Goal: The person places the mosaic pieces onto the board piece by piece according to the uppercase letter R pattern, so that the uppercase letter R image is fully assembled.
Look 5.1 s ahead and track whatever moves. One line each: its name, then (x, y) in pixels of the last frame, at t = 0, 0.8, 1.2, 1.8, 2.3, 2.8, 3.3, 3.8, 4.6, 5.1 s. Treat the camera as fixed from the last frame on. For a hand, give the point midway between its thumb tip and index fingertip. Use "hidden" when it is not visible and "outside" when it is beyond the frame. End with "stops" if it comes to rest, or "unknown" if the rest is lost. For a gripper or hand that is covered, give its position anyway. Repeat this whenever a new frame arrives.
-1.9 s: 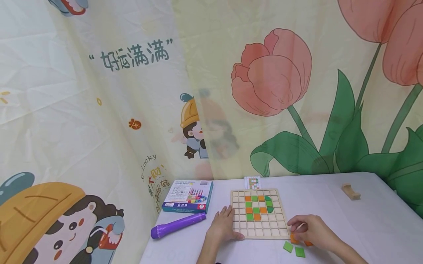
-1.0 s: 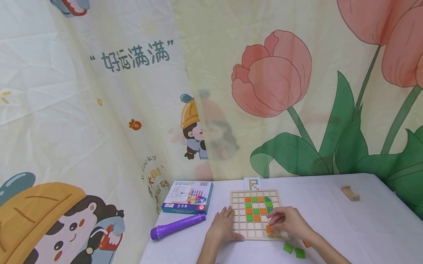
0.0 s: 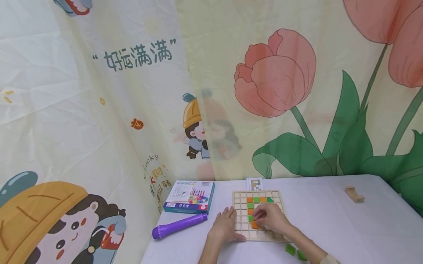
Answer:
green square tile: (302, 255) (302, 255) (302, 255) (302, 255) (302, 255) (303, 256) (294, 242) (275, 234) (255, 231) (253, 233)
right hand: (253, 221) (254, 225) (266, 217) (288, 221) (297, 244) (298, 256) (293, 240) (274, 232) (253, 229) (252, 231)

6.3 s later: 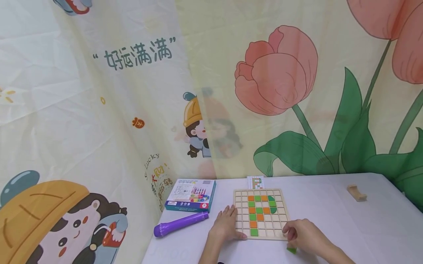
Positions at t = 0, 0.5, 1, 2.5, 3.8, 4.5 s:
green square tile: (291, 249) (291, 248) (283, 241) (268, 225) stops
right hand: (284, 241) (285, 249) (282, 236) (268, 222) (302, 235) (310, 240)

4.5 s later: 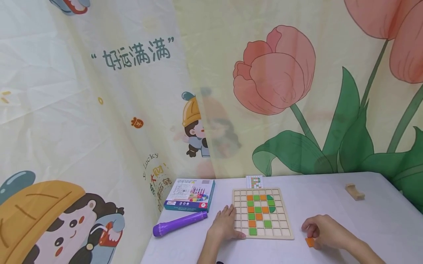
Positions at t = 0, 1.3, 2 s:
orange square tile: (310, 241) (277, 231) (278, 231)
right hand: (308, 239) (275, 227) (276, 227)

